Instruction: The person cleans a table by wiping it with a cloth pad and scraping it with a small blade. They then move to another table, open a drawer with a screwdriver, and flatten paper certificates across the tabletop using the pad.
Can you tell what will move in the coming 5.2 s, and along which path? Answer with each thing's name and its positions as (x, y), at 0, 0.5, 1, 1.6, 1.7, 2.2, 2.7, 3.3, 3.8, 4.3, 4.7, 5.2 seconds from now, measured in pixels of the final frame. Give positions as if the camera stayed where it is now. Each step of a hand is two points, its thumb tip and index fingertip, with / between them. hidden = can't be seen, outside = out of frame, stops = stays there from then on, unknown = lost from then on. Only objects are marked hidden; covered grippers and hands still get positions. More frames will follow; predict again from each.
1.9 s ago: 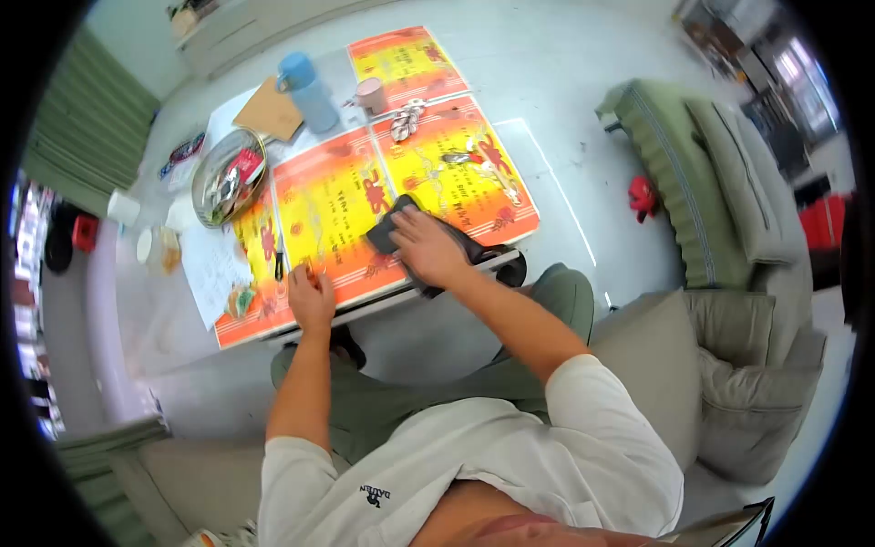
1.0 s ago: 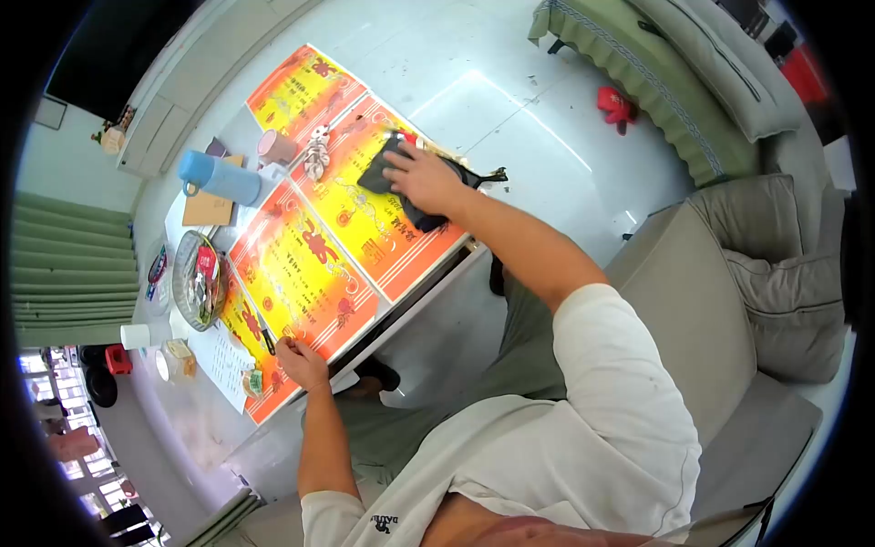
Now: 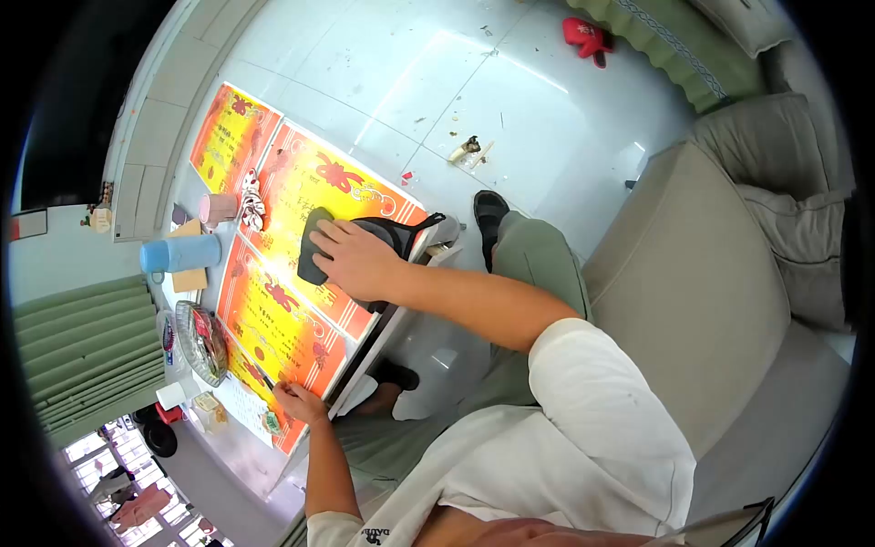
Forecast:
dark gray folded cloth pad: (353, 253) (352, 252) (349, 252) (349, 252) (348, 252) (350, 253) (334, 259) (298, 253) (294, 334) (344, 227) (278, 351) (320, 203)
right hand: (332, 286)/(323, 258) (332, 280)/(324, 256) (331, 281)/(322, 255) (333, 280)/(322, 255) (333, 280)/(322, 256) (331, 281)/(321, 256) (322, 274)/(309, 259) (288, 261)/(275, 246) (283, 334)/(279, 322) (329, 233)/(317, 210) (272, 367)/(255, 349) (300, 215)/(296, 183)

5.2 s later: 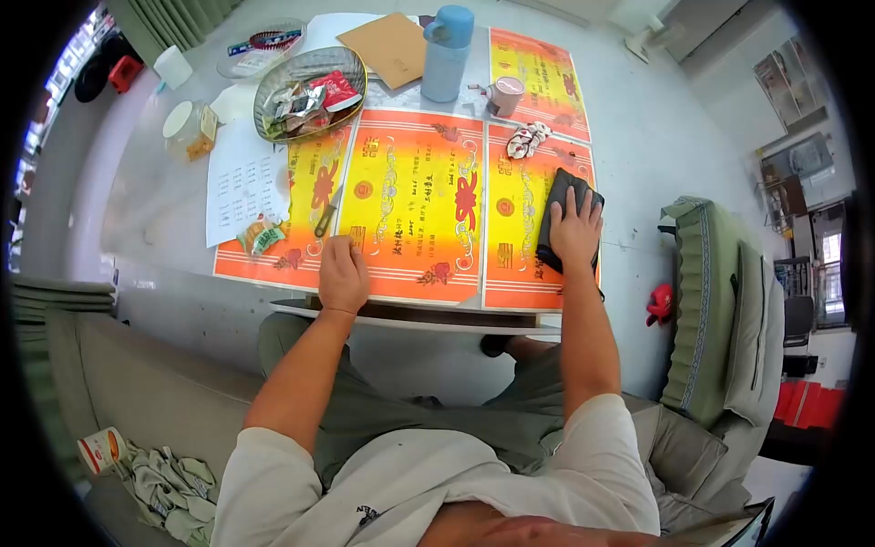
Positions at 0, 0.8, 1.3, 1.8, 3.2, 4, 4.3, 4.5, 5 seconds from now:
dark gray folded cloth pad: (569, 219) (576, 224) (434, 244) (579, 237) (453, 232) (504, 235) stops
white patterned scrunchie: (528, 139) (528, 139) (528, 139) (528, 139) (528, 139) (526, 140) (537, 148) (505, 164) (376, 177)
right hand: (554, 204)/(572, 189) (563, 216)/(585, 202) (396, 257)/(405, 218) (567, 222)/(592, 209) (432, 230)/(450, 197) (512, 148)/(525, 130) (536, 146)/(543, 145) (504, 161)/(504, 158) (364, 185)/(372, 176)

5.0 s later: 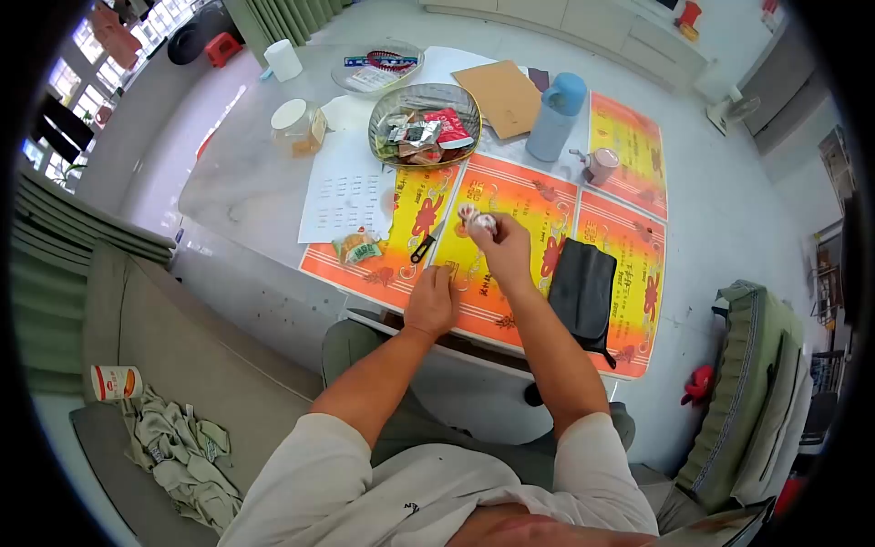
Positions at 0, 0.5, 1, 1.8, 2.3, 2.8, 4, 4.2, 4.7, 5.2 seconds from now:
dark gray folded cloth pad: (582, 293) (582, 293) (582, 293) (582, 293) (582, 293) (581, 294) (584, 266) (595, 235) (520, 234) (626, 303)
white patterned scrunchie: (477, 220) (426, 127) (424, 131) (388, 97) (371, 81) stops
right hand: (470, 228)/(477, 220) (497, 241)/(511, 223) (433, 148)/(425, 121) (445, 97)/(442, 85) (757, 268)/(760, 252) (559, 306)/(580, 271) (551, 282)/(561, 253) (571, 242)/(581, 216) (488, 255)/(495, 224) (602, 302)/(621, 283)

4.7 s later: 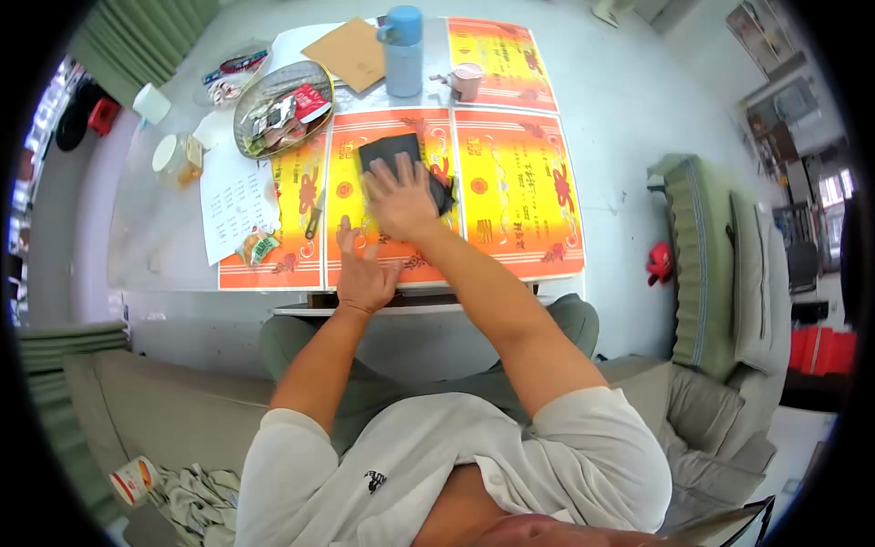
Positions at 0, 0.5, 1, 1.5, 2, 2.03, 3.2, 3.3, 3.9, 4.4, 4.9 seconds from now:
dark gray folded cloth pad: (401, 174) (535, 204) (349, 224) (464, 164) (473, 193) (441, 197) (429, 222) (457, 219) (438, 224) (545, 189) (492, 217)
small black-handled knife: (314, 216) (314, 216) (314, 221) (325, 157) stops
right hand: (372, 205)/(370, 173) (509, 210)/(522, 184) (362, 264)/(341, 249) (444, 173)/(446, 147) (447, 201)/(445, 182) (427, 209)/(425, 188) (399, 259)/(397, 227) (427, 252)/(428, 218) (405, 261)/(407, 227) (508, 184)/(527, 162) (473, 244)/(472, 209)

